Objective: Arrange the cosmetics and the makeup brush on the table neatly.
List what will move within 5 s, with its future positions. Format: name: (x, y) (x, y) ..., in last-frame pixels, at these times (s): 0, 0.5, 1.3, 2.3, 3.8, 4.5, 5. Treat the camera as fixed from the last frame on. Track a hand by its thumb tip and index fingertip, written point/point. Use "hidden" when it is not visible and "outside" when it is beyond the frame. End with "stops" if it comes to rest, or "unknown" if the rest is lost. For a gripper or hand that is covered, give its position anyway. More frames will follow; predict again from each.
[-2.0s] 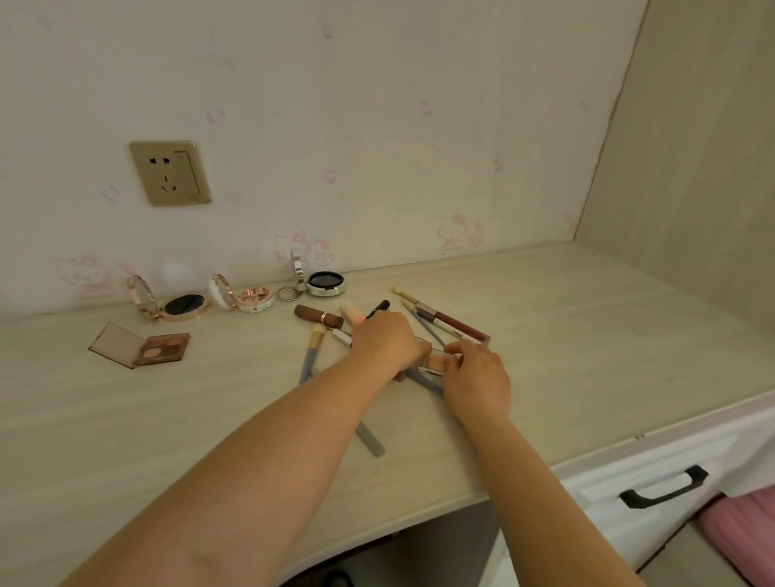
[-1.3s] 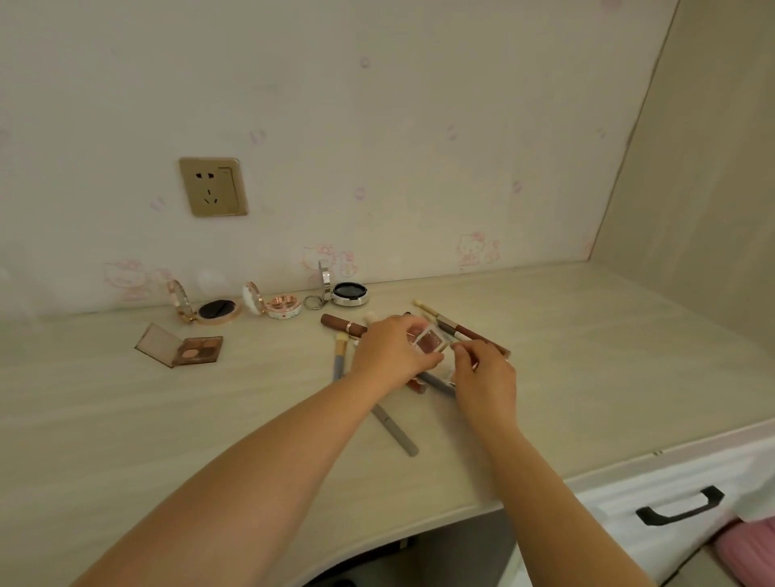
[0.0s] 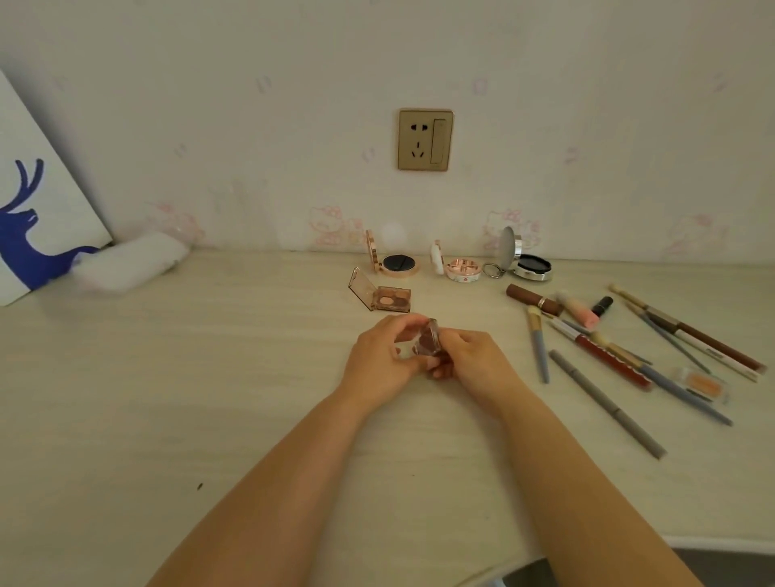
mauve eyeshadow in clear square case: (427, 339) (438, 335) (450, 341) (457, 304) stops
orange eyeshadow in clear square case: (704, 386) (704, 386) (704, 386) (704, 386) (733, 397) (575, 317) (463, 316)
left hand: (438, 357)/(429, 315) (428, 341)/(418, 308) (436, 346)/(425, 309) (447, 303)/(426, 276) (759, 398)/(672, 374) (583, 335)/(569, 297) (476, 337)/(462, 295)
right hand: (438, 333)/(419, 351) (452, 331)/(432, 315) (454, 346)/(454, 319) (461, 307)/(467, 291) (752, 395)/(723, 382) (576, 314)/(565, 322) (465, 307)/(446, 315)

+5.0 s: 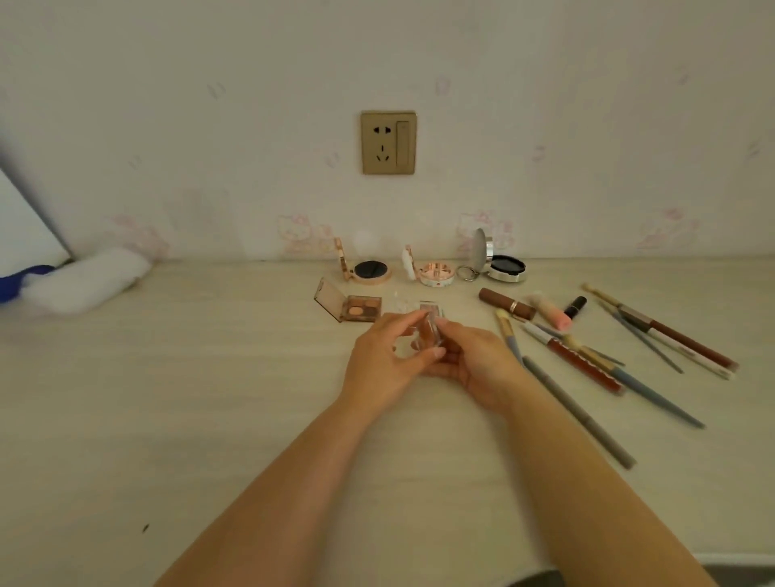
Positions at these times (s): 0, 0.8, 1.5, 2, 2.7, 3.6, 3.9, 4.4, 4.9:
orange eyeshadow in clear square case: (429, 328) (428, 341) (435, 332) (470, 325) (478, 306) stops
brown and rose-gold lipstick: (518, 309) (518, 309) (518, 309) (518, 309) (518, 309) (518, 309) (518, 309) (541, 289) (547, 286)
brown lipstick cap: (494, 298) (494, 298) (494, 298) (494, 298) (494, 298) (494, 298) (494, 298) (525, 293) (529, 286)
left hand: (442, 349)/(428, 306) (441, 357)/(430, 312) (433, 337)/(418, 305) (469, 326)/(459, 290) (469, 301)/(459, 275) (470, 307)/(457, 278) (476, 293)/(459, 263) (519, 290)/(517, 278) (540, 278)/(532, 266)
right hand: (431, 318)/(412, 328) (432, 329)/(413, 344) (439, 334)/(434, 314) (473, 334)/(473, 307) (480, 311)/(482, 291) (484, 310)/(489, 293) (499, 308)/(501, 290) (568, 301)/(560, 301) (560, 292)/(564, 268)

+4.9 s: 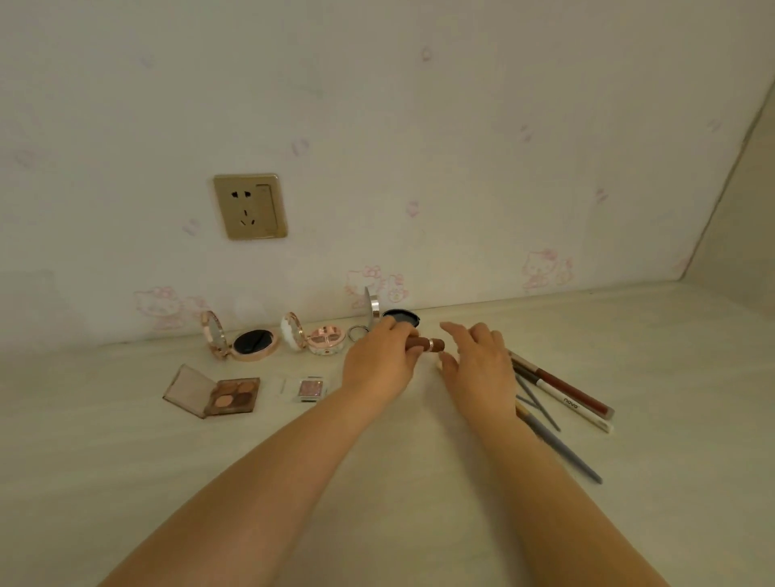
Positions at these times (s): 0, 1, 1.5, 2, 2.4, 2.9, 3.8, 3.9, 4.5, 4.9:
brown and rose-gold lipstick: (430, 345) (319, 441) (312, 452) (373, 382) (437, 313) (444, 294) stops
brown lipstick cap: (415, 344) (340, 421) (337, 425) (394, 358) (459, 285) (477, 291) (463, 301) stops
left hand: (421, 338)/(415, 323) (334, 431)/(329, 431) (336, 432)/(331, 448) (370, 374)/(386, 382) (442, 318)/(434, 328) (452, 303)/(442, 303) (449, 306)/(435, 296) (449, 309)/(434, 295) (492, 344)/(490, 330) (493, 378)/(494, 374)
right hand: (443, 350)/(446, 322) (333, 408)/(330, 436) (340, 406)/(328, 432) (393, 347)/(378, 362) (449, 291)/(438, 300) (470, 294)/(477, 297) (454, 310)/(465, 301) (453, 309)/(467, 297) (538, 328)/(525, 326) (568, 375)/(553, 375)

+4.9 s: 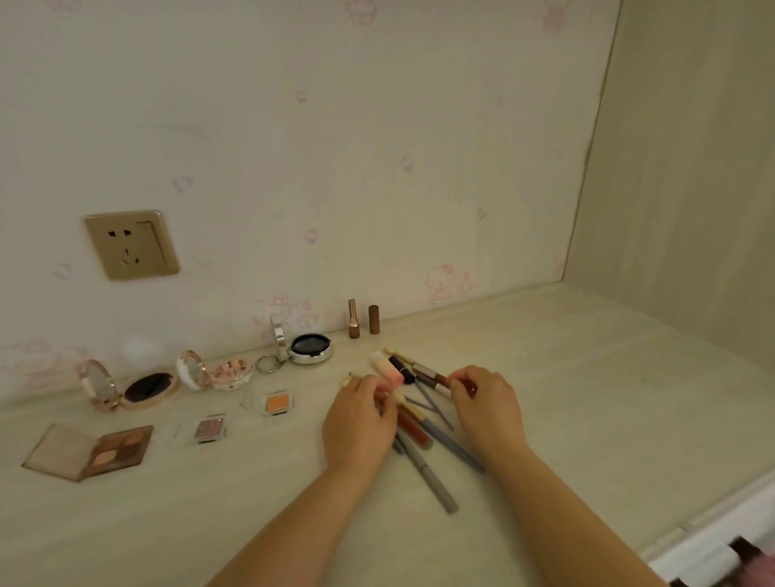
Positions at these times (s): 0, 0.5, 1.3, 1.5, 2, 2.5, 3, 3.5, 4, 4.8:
black lipstick: (403, 370) (401, 371) (385, 364) (364, 395) (343, 432) (336, 435) (335, 429) (379, 360) (405, 319) (402, 319)
black lipstick cap: hidden hidden (380, 358) (361, 372) (351, 426) (344, 429) (345, 418) (397, 338) (434, 322) (418, 317)
left hand: (393, 390)/(394, 385) (380, 351)/(388, 347) (361, 372)/(369, 365) (352, 401)/(365, 398) (343, 434)/(345, 425) (341, 425)/(344, 433) (335, 421)/(343, 450) (389, 359)/(395, 356) (413, 324)/(410, 323) (409, 321)/(400, 319)
right hand: (457, 377)/(446, 379) (413, 351)/(408, 357) (381, 367)/(382, 367) (361, 382)/(353, 388) (351, 405)/(344, 427) (346, 405)/(329, 430) (349, 401)/(323, 414) (393, 341)/(379, 344) (434, 322)/(431, 330) (416, 322)/(418, 318)

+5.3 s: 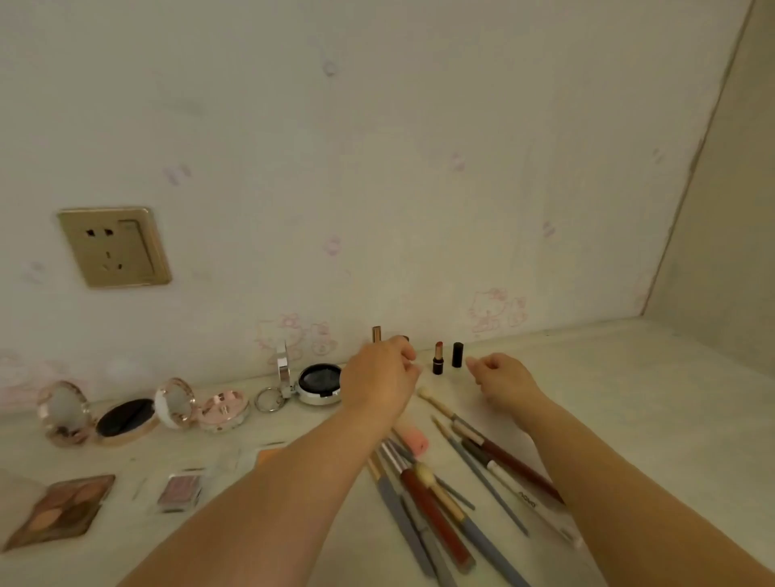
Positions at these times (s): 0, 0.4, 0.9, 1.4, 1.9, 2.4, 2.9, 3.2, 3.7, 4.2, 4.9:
pink and cream lip gloss tube: (412, 436) (406, 437) (399, 379) (122, 572) outside outside outside outside outside outside outside
left hand: (420, 357)/(414, 350) (387, 408)/(383, 413) (395, 380)/(397, 383) (146, 571)/(139, 547) outside outside outside outside outside outside outside
right hand: (466, 356)/(471, 373) (418, 419)/(423, 433) (400, 384)/(414, 399) (184, 474)/(167, 526) (66, 582)/outside outside outside outside outside/(55, 567) outside/(81, 547) outside/(89, 544)

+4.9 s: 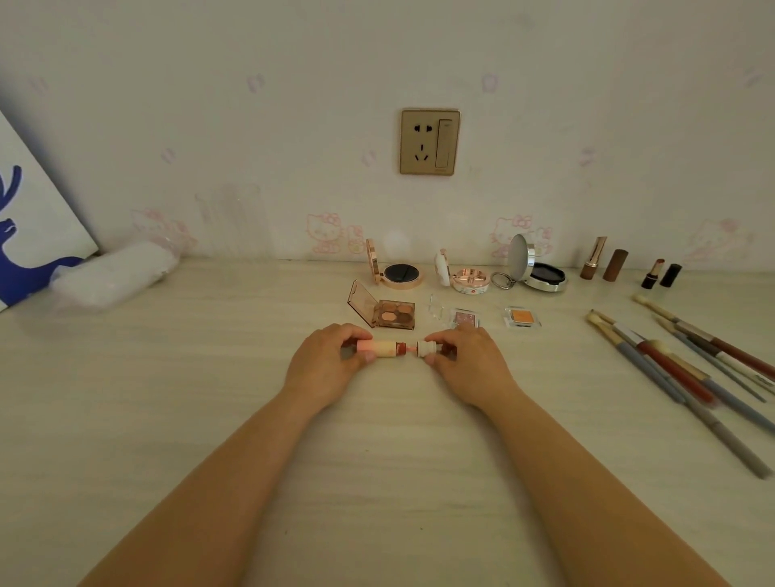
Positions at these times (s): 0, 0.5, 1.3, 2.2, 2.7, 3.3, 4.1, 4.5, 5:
red lip gloss tube with silver cap: (672, 369) (672, 369) (679, 376) (665, 353) (659, 320) (440, 363) (426, 379) (423, 377) (421, 375)
left hand: (373, 348)/(370, 330) (393, 338)/(390, 320) (676, 361)/(667, 355) (672, 351)/(622, 343) (644, 338)/(628, 332) (445, 367)/(436, 357) (430, 381)/(421, 375) (424, 380)/(416, 372) (417, 376)/(409, 364)
right hand: (425, 348)/(423, 330) (434, 335)/(438, 321) (713, 378)/(706, 382) (671, 371)/(677, 395) (715, 312)/(694, 315) (478, 330)/(466, 355) (470, 354)/(481, 388) (461, 370)/(461, 383) (450, 384)/(454, 373)

